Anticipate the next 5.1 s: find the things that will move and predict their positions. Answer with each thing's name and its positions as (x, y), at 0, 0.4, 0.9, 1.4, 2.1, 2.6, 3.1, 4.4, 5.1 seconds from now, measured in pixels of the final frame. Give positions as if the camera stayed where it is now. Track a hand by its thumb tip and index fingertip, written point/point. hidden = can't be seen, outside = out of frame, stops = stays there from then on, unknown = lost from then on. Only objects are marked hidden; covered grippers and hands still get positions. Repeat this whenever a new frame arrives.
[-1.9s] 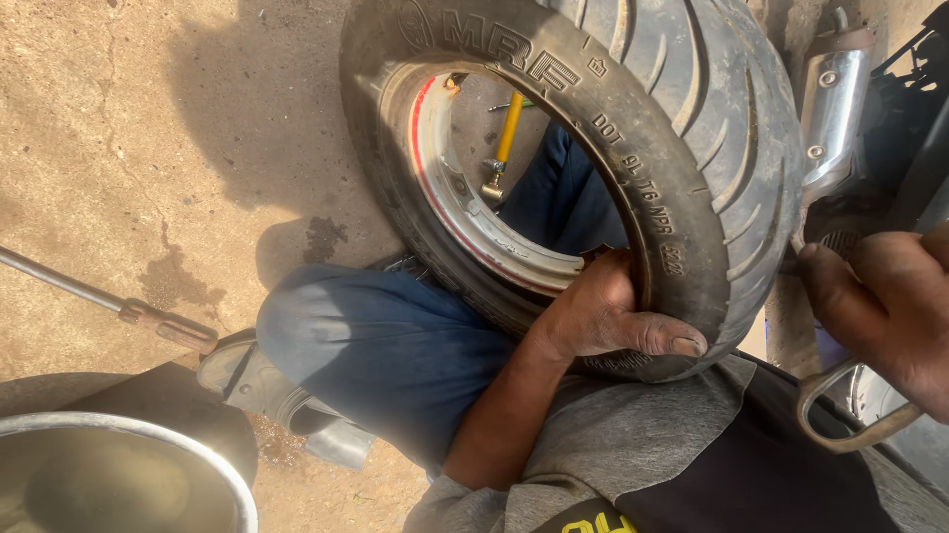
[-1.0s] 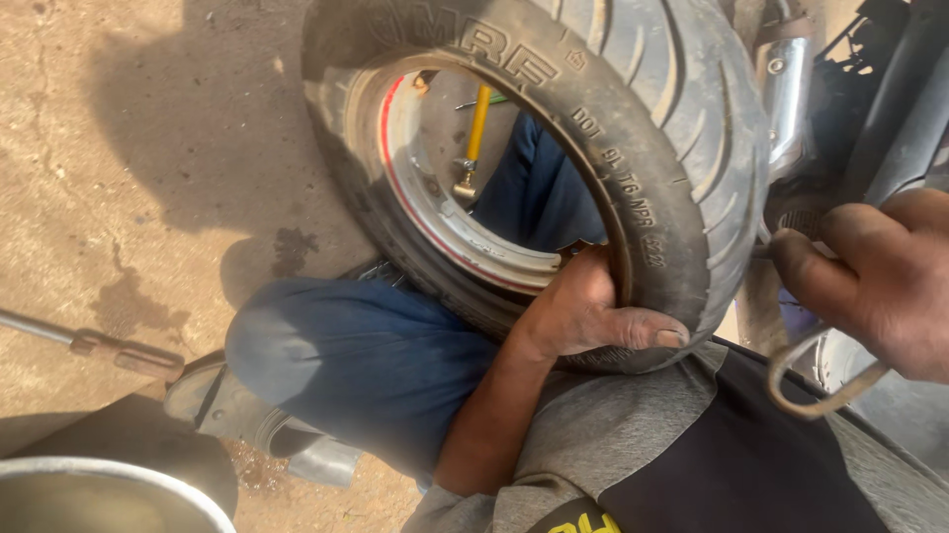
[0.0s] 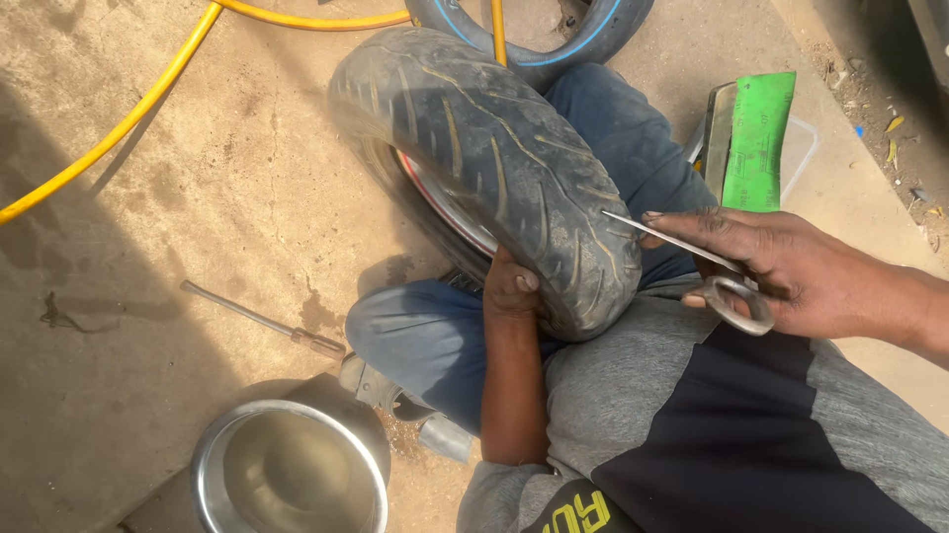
black scooter tire on metal rim: (486, 181) (481, 185) (499, 171) (484, 174) (490, 170) (504, 167) (500, 157) (510, 159) (514, 162)
metal scissors with loop handles: (709, 269) (696, 261) (674, 250) (692, 215) (708, 212) (715, 227) (749, 181) (796, 154) (740, 204)
left hand: (532, 279)/(539, 206) (514, 269)/(526, 204) (551, 250)/(554, 187) (563, 278)/(577, 213) (578, 295)/(599, 228) (597, 280)/(616, 234) (603, 281)/(635, 210) (618, 265)/(646, 213) (617, 249)/(644, 179)
right hand: (692, 307)/(646, 224) (684, 273)/(652, 210) (683, 268)/(662, 180) (693, 244)/(638, 170) (714, 211)/(658, 177) (760, 206)/(677, 157) (756, 208)/(716, 177) (775, 183)/(730, 162) (797, 190)/(720, 142)

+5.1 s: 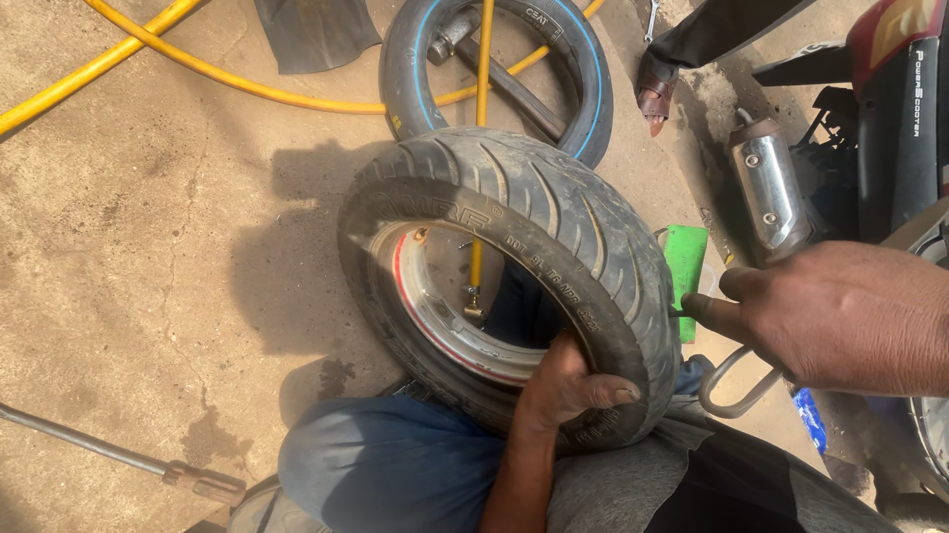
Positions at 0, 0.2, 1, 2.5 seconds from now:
black scooter tire on metal rim: (509, 289) (518, 290) (500, 285) (501, 271)
metal scissors with loop handles: (730, 363) (733, 359) (746, 342) hidden
left hand: (631, 399)/(632, 322) (644, 403)/(652, 337) (623, 417)/(617, 345) (559, 347)/(567, 314)
right hand: (781, 361)/(704, 303) (769, 340)/(736, 308) (756, 363)/(705, 317) unknown

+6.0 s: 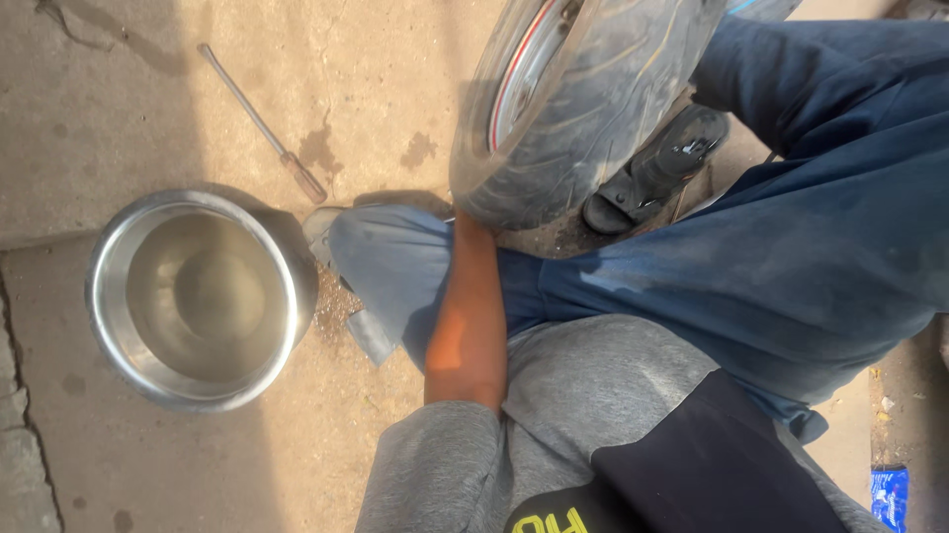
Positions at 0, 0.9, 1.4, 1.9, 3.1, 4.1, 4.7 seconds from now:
black scooter tire on metal rim: (586, 81) (634, 87) (644, 86) (648, 74) (553, 93) (563, 94) (586, 87)
metal scissors with loop handles: hidden (818, 109) (825, 107) (796, 87) (698, 283) (810, 270) (858, 326)
silver pliers: hidden (460, 194) (441, 177) (608, 76) hidden (553, 176) (598, 177)
left hand: (469, 149)/(488, 135) (470, 181)/(480, 180) (460, 166)/(469, 160) (595, 98)/(586, 83) (536, 185)/(551, 183) (560, 228)/(601, 221) (607, 210)/(650, 192)
right hand: (799, 70)/(789, 49) (850, 103)/(839, 83) (902, 92)/(875, 78) (867, 63)/(865, 58) (718, 254)/(713, 185) (788, 243)/(781, 202) (846, 299)/(847, 257)

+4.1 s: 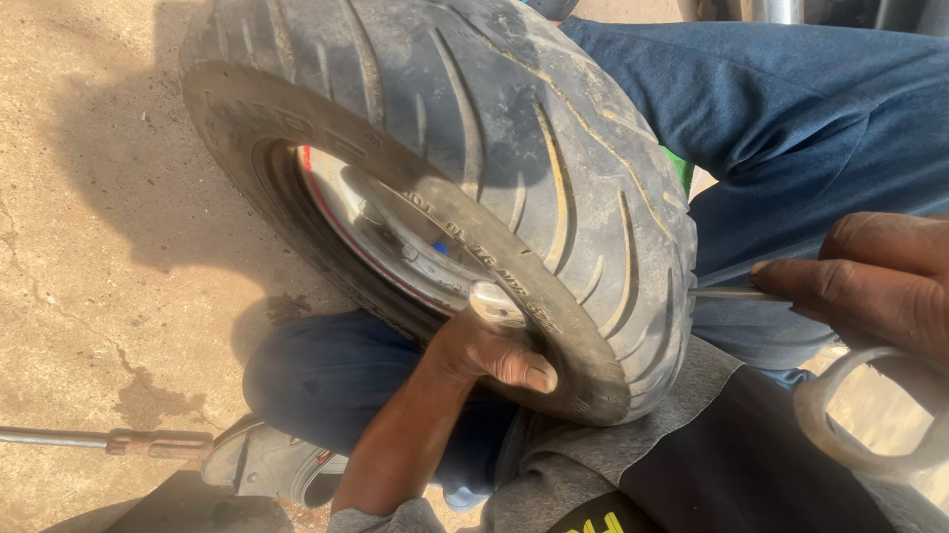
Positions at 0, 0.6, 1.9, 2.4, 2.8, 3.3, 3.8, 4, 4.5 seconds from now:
black scooter tire on metal rim: (442, 200) (467, 184) (493, 200) (465, 192) (462, 190) (459, 187) stops
metal scissors with loop handles: (838, 363) (848, 341) (826, 357) (807, 360) (797, 363) (785, 367) stops
silver pliers: (495, 306) (556, 301) (332, 341) (423, 327) (370, 310) (417, 259) hidden hidden hidden
left hand: (554, 379)/(580, 336) (605, 357)/(624, 301) (416, 330)/(407, 299) (446, 402)/(453, 348) (431, 351)/(434, 343) (398, 302)/(404, 258) (485, 275)/(488, 261) (496, 266)/(501, 252) (495, 259)/(494, 254)
right hand: (790, 321)/(760, 273) (821, 310)/(799, 262) (787, 330)/(792, 251) (789, 331)/(780, 254) unknown

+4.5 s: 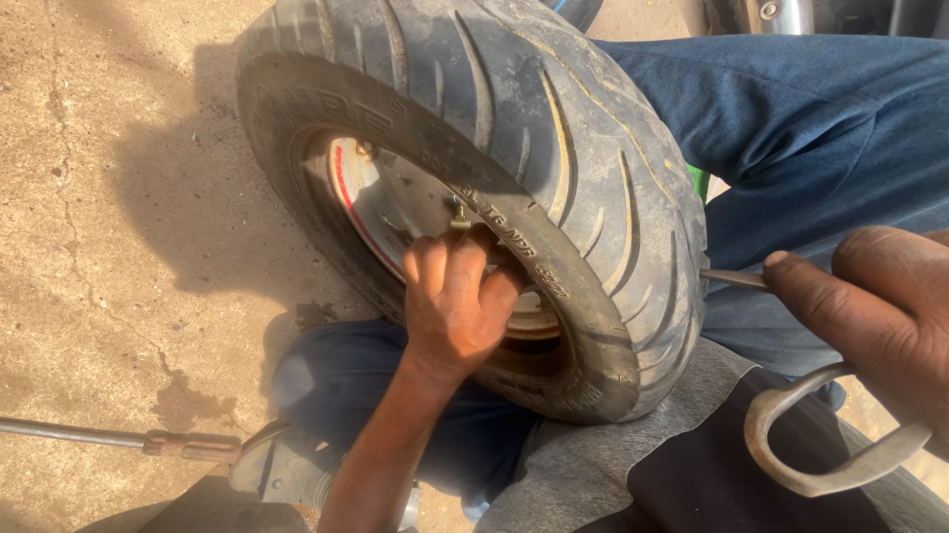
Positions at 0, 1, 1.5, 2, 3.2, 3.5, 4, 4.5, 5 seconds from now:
metal scissors with loop handles: (808, 373) (820, 366) (817, 368) (818, 368) (817, 375) (818, 377) (823, 372) (838, 360) (834, 368)
left hand: (511, 263)/(510, 259) (515, 257)/(504, 267) (520, 264)/(511, 272) (518, 261)/(512, 260) (519, 256)/(513, 263) (526, 243)/(502, 231) (514, 247)/(514, 235) (520, 270)/(522, 244) (526, 263)/(521, 238)
right hand: (785, 322)/(763, 263) (797, 317)/(789, 269) (789, 313)/(786, 274) (794, 317)/(789, 271) (792, 314)/(786, 277) (783, 321)/(783, 274) (798, 327)/(789, 273) (797, 346)/(787, 262) (802, 337)/(773, 270)

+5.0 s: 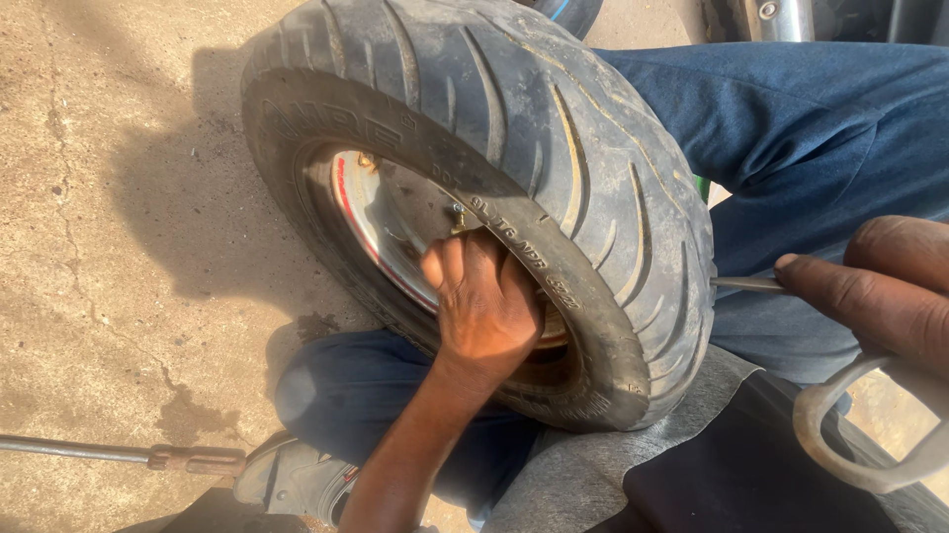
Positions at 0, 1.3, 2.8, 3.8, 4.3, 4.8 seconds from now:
black scooter tire on metal rim: (477, 207) (474, 208) (478, 208) (473, 208) (481, 226) (505, 248)
metal scissors with loop handles: (845, 370) (837, 376) (837, 311) (801, 293) (715, 263) (702, 247)
silver pliers: hidden hidden hidden hidden (197, 280) (187, 363)
left hand: (528, 269)/(522, 244) (532, 271)/(525, 247) (544, 272)/(533, 247) (533, 273)/(528, 250) (238, 261)/(193, 249) (470, 243)/(531, 175)
right hand: (811, 338)/(779, 271) (800, 343)/(761, 272) (791, 304)/(766, 286) (764, 287)/(729, 245) (729, 275)/(683, 203) (736, 274)/(689, 186)

